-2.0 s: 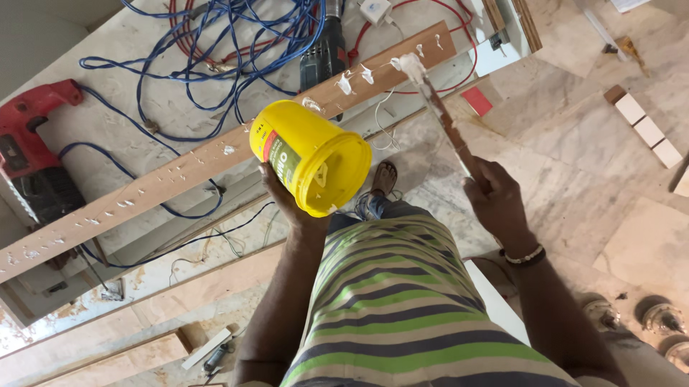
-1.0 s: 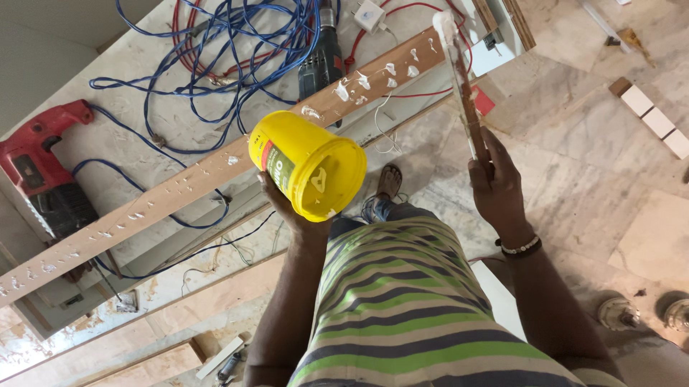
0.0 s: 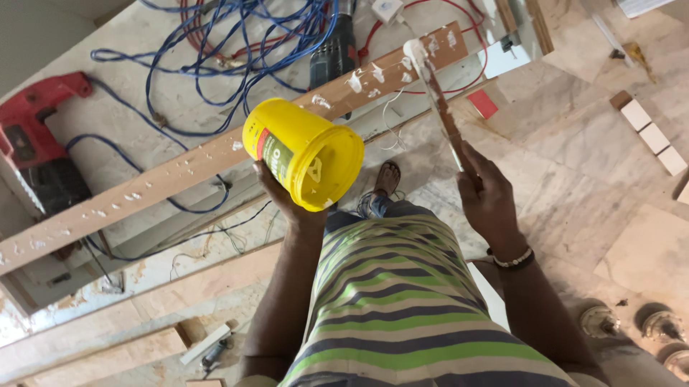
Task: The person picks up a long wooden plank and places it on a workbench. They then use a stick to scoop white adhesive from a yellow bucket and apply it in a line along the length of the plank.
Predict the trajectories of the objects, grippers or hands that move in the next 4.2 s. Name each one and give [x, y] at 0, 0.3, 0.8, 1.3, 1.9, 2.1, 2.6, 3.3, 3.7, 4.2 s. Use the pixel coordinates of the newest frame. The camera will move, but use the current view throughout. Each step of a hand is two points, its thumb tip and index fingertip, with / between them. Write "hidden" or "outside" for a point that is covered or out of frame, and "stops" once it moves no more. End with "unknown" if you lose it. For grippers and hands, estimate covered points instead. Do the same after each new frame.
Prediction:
yellow adhesive bucket: [303, 153] [290, 150] [274, 154] [267, 159] [228, 192] [220, 202] [174, 210] [106, 213] [114, 264] [129, 310]
wooden applicator stick: [444, 114] [437, 115] [404, 138] [379, 140] [336, 151] [336, 154] [319, 157] [255, 184] [225, 185] [194, 202]
left hand: [254, 165]/[278, 131] [242, 165]/[267, 129] [225, 173]/[248, 136] [221, 179]/[241, 141] [185, 222]/[201, 177] [176, 232]/[192, 187] [131, 244]/[145, 198] [64, 249]/[80, 205] [85, 310]/[90, 262] [114, 355]/[107, 311]
right hand: [461, 173]/[466, 143] [462, 181]/[453, 158] [439, 181]/[426, 182] [416, 185]/[408, 180] [385, 186]/[379, 183] [379, 185]/[378, 190] [358, 190]/[352, 179] [290, 214]/[287, 193] [269, 209]/[264, 191] [240, 217]/[242, 214]

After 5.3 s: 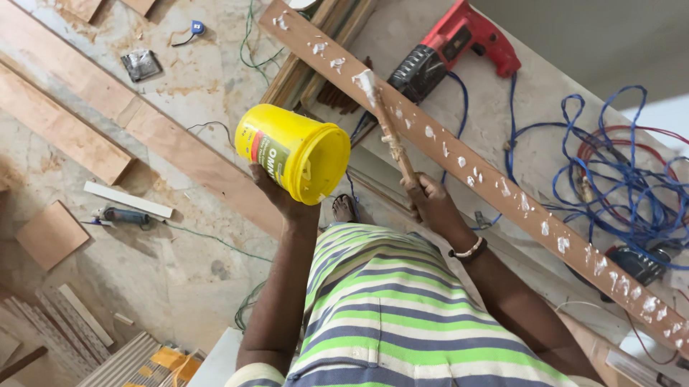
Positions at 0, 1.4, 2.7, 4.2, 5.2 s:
yellow adhesive bucket: [293, 153] [325, 191] [678, 237] outside outside
wooden applicator stick: [392, 140] [477, 145] outside outside outside
long wooden plank: [479, 175] [479, 175] [490, 193] [502, 181] [504, 177]
left hand: [251, 167]/[272, 132] [278, 205]/[305, 170] [481, 215]/[510, 171] [496, 176]/[495, 152] [487, 179]/[493, 151]
right hand: [409, 183]/[403, 185] [462, 211]/[468, 203] outside outside outside

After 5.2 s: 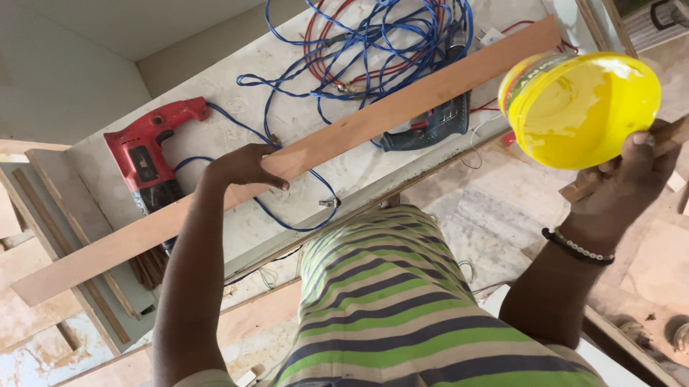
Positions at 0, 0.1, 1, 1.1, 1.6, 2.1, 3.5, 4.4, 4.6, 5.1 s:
yellow adhesive bucket: [579, 110] [595, 110] [628, 109] [633, 114] [655, 133] [623, 125] [339, 190] [433, 295] [479, 351] [518, 309]
wooden applicator stick: [641, 151] [645, 158] [660, 181] [659, 185] [677, 202] [654, 188] [432, 170] [493, 249] [536, 303] [585, 270]
long wooden plank: [307, 154] [306, 154] [351, 165] [348, 174] [366, 165] [360, 165] [610, 199] stops
left hand: [283, 191]/[275, 155] [286, 195]/[275, 160] [333, 198]/[323, 174] [334, 200]/[326, 173] [340, 197]/[332, 169] [342, 197]/[332, 161] [293, 235]/[294, 197] [432, 356]/[377, 312] outside/[423, 365] [526, 374]/[460, 326]
right hand: [640, 136]/[644, 131] [654, 140]/[648, 141] outside/[677, 161] outside/[678, 153] outside [688, 147]/[682, 143] [460, 181]/[437, 167] [514, 249]/[485, 243] [558, 298]/[527, 298] [606, 267]/[576, 268]

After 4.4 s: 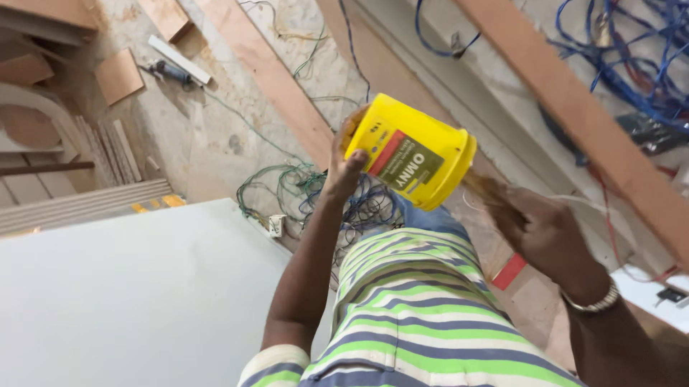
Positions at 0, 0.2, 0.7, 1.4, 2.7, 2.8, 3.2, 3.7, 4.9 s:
yellow adhesive bucket: [410, 152] [365, 209] [411, 247] [507, 249] [518, 226] [510, 222] [502, 224] [471, 205] [412, 135]
wooden applicator stick: [484, 193] [427, 259] [461, 312] [570, 337] outside [688, 288] [653, 255] [624, 201] [528, 96]
left hand: [357, 153]/[368, 107] [318, 223]/[328, 165] [353, 262]/[368, 203] [447, 247]/[483, 227] [468, 214]/[501, 202] [461, 214]/[495, 201] [450, 225]/[481, 204] [413, 213]/[446, 190] [361, 147]/[394, 122]
right hand: [492, 215]/[491, 183] [441, 277]/[429, 250] [474, 328]/[458, 306] outside/[585, 365] [647, 349]/[662, 330] [647, 344]/[665, 325] [643, 314]/[664, 293] [615, 263]/[637, 235] [539, 140]/[523, 127]

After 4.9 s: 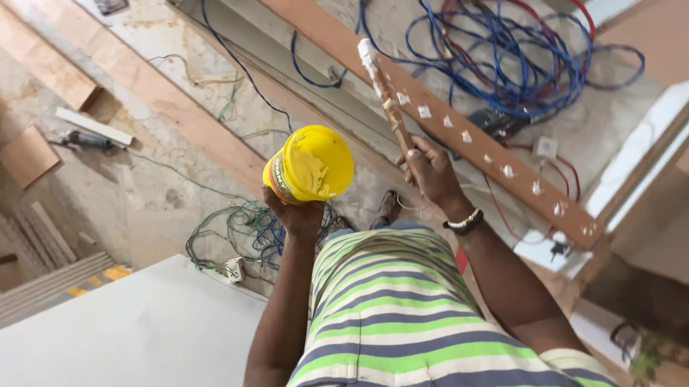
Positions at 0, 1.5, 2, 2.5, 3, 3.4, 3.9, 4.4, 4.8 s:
yellow adhesive bucket: [309, 166] [181, 31] [224, 50] [249, 89] [280, 107] [279, 106] [253, 128] [212, 91] [176, 15]
wooden applicator stick: [393, 114] [275, 29] [259, 53] [271, 92] [336, 118] [334, 165] [307, 162] [287, 111] [263, 35]
left hand: [262, 187]/[291, 157] [124, 40]/[157, 16] [165, 46]/[200, 36] [189, 88]/[222, 75] [230, 105]/[244, 85] [228, 103]/[246, 75] [193, 140]/[220, 118] [162, 116]/[185, 87] [125, 43]/[155, 15]
right hand: [411, 150]/[399, 140] [301, 61]/[291, 67] [277, 67]/[275, 58] [290, 104]/[274, 89] [349, 135]/[341, 119] [350, 167]/[335, 157] [319, 157]/[306, 161] [322, 125]/[313, 121] [287, 59]/[285, 53]

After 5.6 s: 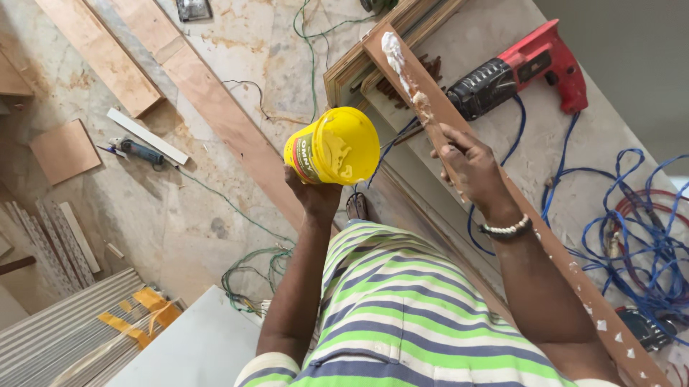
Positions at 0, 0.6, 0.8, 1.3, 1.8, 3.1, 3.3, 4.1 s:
yellow adhesive bucket: [333, 147] [350, 139] [351, 147] [368, 149] [375, 164] [525, 325] [536, 336] [597, 326]
wooden applicator stick: [426, 116] [448, 144] [456, 156] [474, 182] [507, 221] outside outside outside
left hand: [284, 166]/[312, 138] [299, 152]/[330, 129] [302, 159]/[331, 135] [318, 160]/[347, 139] [325, 177]/[353, 152] [491, 319]/[511, 303] [511, 322]/[531, 308] [600, 283]/[601, 292]
right hand: [446, 150]/[439, 130] [462, 194]/[467, 169] [471, 204]/[478, 180] [487, 235]/[494, 212] [521, 274]/[528, 252] outside outside outside

